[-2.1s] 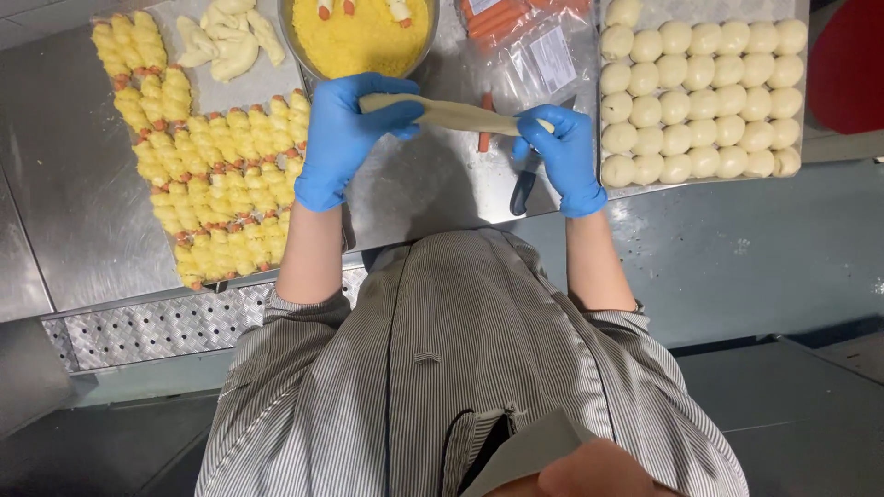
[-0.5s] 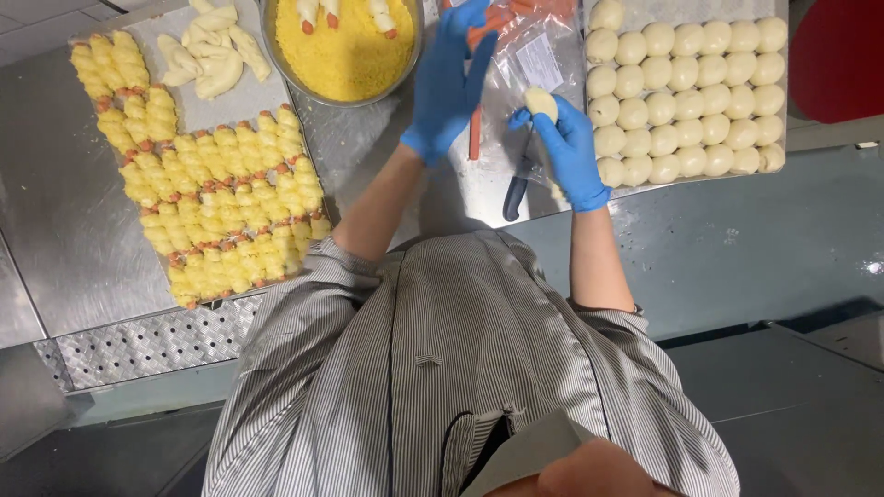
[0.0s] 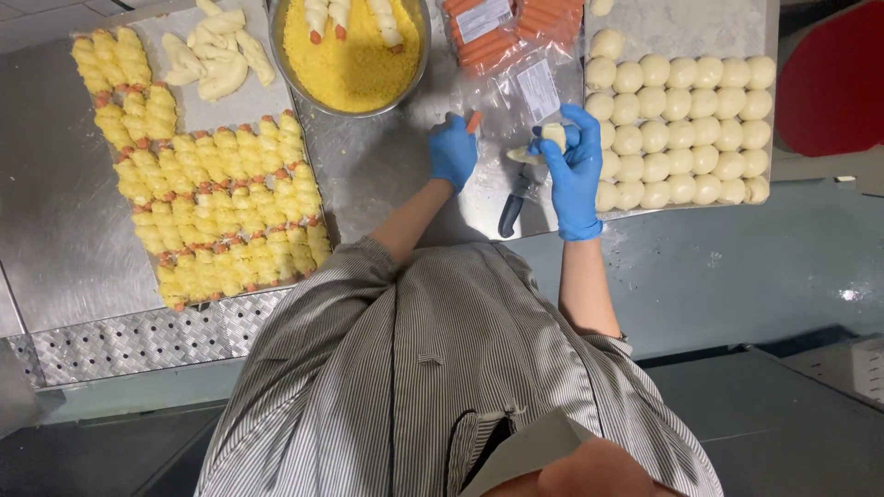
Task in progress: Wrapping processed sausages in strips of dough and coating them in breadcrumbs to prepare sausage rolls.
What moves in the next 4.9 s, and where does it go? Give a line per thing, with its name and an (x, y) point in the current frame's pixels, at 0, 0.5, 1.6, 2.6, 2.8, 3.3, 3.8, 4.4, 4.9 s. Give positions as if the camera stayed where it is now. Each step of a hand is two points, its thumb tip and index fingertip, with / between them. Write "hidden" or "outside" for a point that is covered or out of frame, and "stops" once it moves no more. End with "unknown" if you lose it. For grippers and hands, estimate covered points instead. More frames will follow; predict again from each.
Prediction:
pale dough strip: (547, 139) (505, 124) (483, 146) (452, 171) (476, 226) (427, 135) (437, 156) (448, 143) (447, 152)
single sausage: (472, 123) (504, 100) (479, 128) (447, 159) (488, 229) (416, 125) (422, 149) (455, 135) (451, 171)
left hand: (476, 126)/(464, 132) (491, 131)/(482, 93) (462, 148)/(482, 145) (424, 164)/(427, 178) (452, 215)/(464, 224) (405, 136)/(419, 163) (431, 182)/(421, 186) (411, 162)/(417, 183) (433, 162)/(439, 173)
right hand: (542, 143)/(553, 116) (511, 119)/(522, 119) (511, 165)/(478, 156) (474, 245)/(459, 240) (478, 213)/(455, 207) (456, 188)/(457, 137) (449, 174)/(435, 147) (468, 186)/(464, 206) (447, 162)/(437, 140)

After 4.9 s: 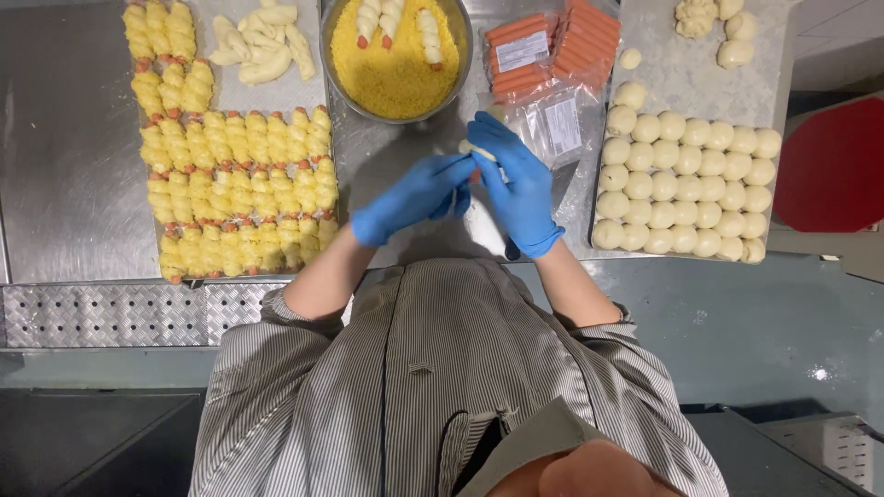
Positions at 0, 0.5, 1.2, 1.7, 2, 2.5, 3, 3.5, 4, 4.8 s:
pale dough strip: (477, 152) (466, 199) (447, 163) (455, 158) (457, 155) (467, 151) (460, 149) (461, 188) (443, 132) (356, 57)
single sausage: (477, 171) (482, 210) (457, 158) (462, 148) (463, 143) (471, 140) (469, 139) (474, 169) (451, 128) (358, 58)
left hand: (460, 160)/(461, 173) (470, 233)/(502, 182) (471, 184)/(470, 179) (484, 167)/(479, 136) (481, 158)/(472, 142) (480, 159)/(467, 136) (481, 154)/(468, 138) (482, 171)/(494, 169) (460, 142)/(443, 119) (463, 139)/(467, 116)
right hand: (478, 160)/(472, 138) (473, 188)/(466, 174) (481, 173)/(483, 161) (476, 173)/(475, 154) (479, 169)/(479, 149) (476, 164)/(486, 146) (467, 163)/(494, 141) (472, 160)/(457, 147) (487, 132)/(468, 92) (571, 163)/(589, 142)

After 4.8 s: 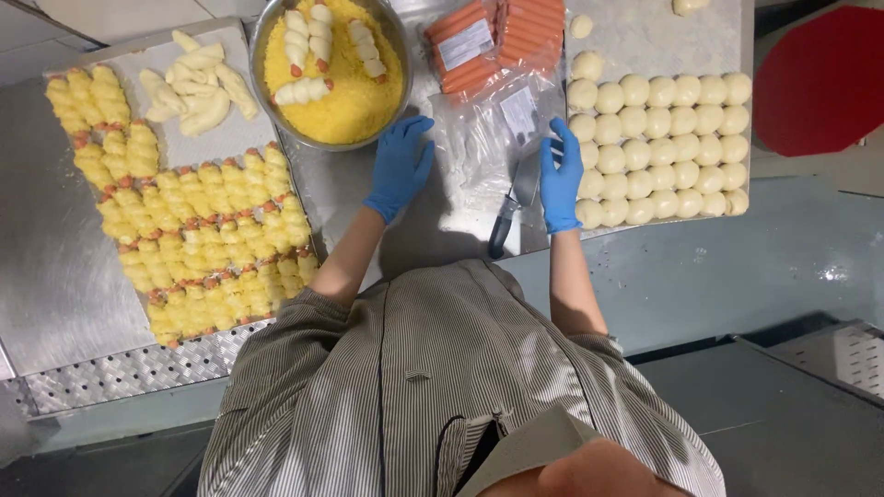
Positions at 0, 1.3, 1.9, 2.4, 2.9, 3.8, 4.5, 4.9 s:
plastic pack of sausages: (532, 30) (522, 42) (495, 135) (492, 145) (483, 128) (491, 134) (493, 136) (497, 160)
black-handled knife: (518, 193) (518, 193) (518, 193) (533, 188) (582, 173) (526, 192) (518, 198) (514, 165)
left hand: (429, 147)/(427, 124) (445, 93)/(427, 50) (474, 115)/(473, 109) (468, 121)/(467, 122) (453, 75)/(454, 78) (471, 85)/(470, 84) (489, 116)/(489, 111) (490, 136)/(492, 129)
right hand: (543, 144)/(556, 119) (552, 10)/(556, 8) (528, 128)/(535, 110) (510, 220)/(536, 203) (595, 241)/(602, 211) (531, 253)/(534, 225) (518, 249)/(523, 222) (514, 214)/(518, 189)

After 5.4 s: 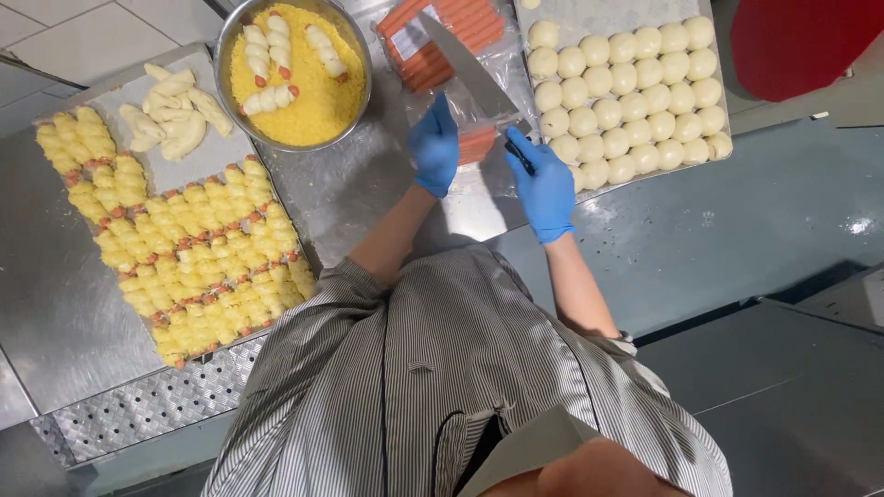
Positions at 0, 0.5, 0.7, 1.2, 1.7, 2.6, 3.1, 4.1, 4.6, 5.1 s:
plastic pack of sausages: (472, 141) (447, 101) (466, 104) (415, 144) (456, 119) (508, 84) (512, 86) (520, 88) (500, 107) (483, 146)
black-handled knife: (486, 91) (513, 100) (488, 55) (555, 63) (487, 144) (500, 164) stops
left hand: (446, 106)/(447, 99) (405, 76)/(419, 106) (430, 84)/(438, 109) (349, 64)/(369, 100) (407, 50)/(414, 93) (445, 133)/(443, 146) (461, 145)/(451, 157) (450, 143)/(439, 153) (440, 124)/(437, 130) (432, 146)/(429, 153)
right hand: (508, 156)/(511, 130) (534, 160)/(541, 133) (522, 128)/(529, 100) (572, 137)/(580, 107) (498, 138)/(466, 160) (511, 97)/(518, 77) (519, 99)/(518, 83) (525, 95)/(532, 77) (546, 84)/(542, 72) (519, 83)/(516, 95)

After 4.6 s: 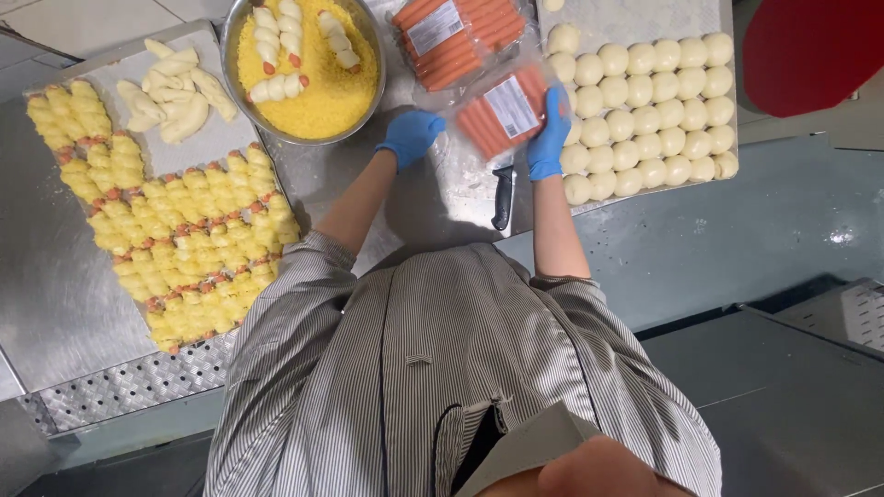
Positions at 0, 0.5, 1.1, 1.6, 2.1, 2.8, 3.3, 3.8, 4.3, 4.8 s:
plastic pack of sausages: (504, 110) (484, 149) (492, 94) (507, 89) (510, 74) (517, 82) (510, 85) (507, 82) (510, 84) (490, 104)
left hand: (442, 122)/(438, 127) (433, 144)/(429, 151) (460, 93)/(462, 91) (430, 70)/(432, 54) (497, 128)/(483, 84) (524, 132)/(498, 69) (515, 141)/(497, 107) (503, 141)/(488, 120) (474, 122)/(463, 112) (459, 137)/(457, 138)
right hand: (553, 92)/(549, 78) (526, 88)/(521, 99) (531, 81)/(518, 69) (535, 66)/(507, 61) (542, 70)/(512, 56) (536, 75)/(508, 58) (533, 79)/(506, 62) (535, 83)/(507, 65) (542, 83)/(526, 66) (523, 74)/(534, 58)

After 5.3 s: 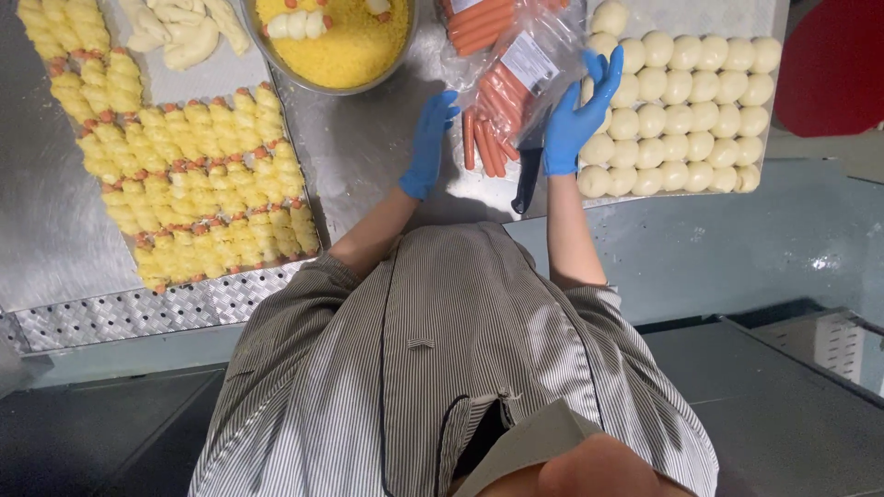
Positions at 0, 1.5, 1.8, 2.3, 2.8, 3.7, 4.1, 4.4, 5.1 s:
pale dough strip: hidden hidden hidden (199, 35) outside (595, 112) (618, 109) (606, 89) (511, 129)
left hand: (444, 105)/(452, 96) (265, 52)/(251, 35) (241, 56)/(229, 41) (217, 62)/(207, 45) outside outside (423, 241)/(435, 233) (442, 252)/(464, 241) (486, 75)/(491, 113)
right hand: (572, 81)/(610, 50) (464, 191)/(478, 157) (482, 232)/(500, 207) (485, 288)/(482, 268) (441, 336)/(437, 334) (584, 122)/(574, 107) (643, 111)/(606, 83) (627, 103)/(584, 79) (510, 148)/(526, 113)

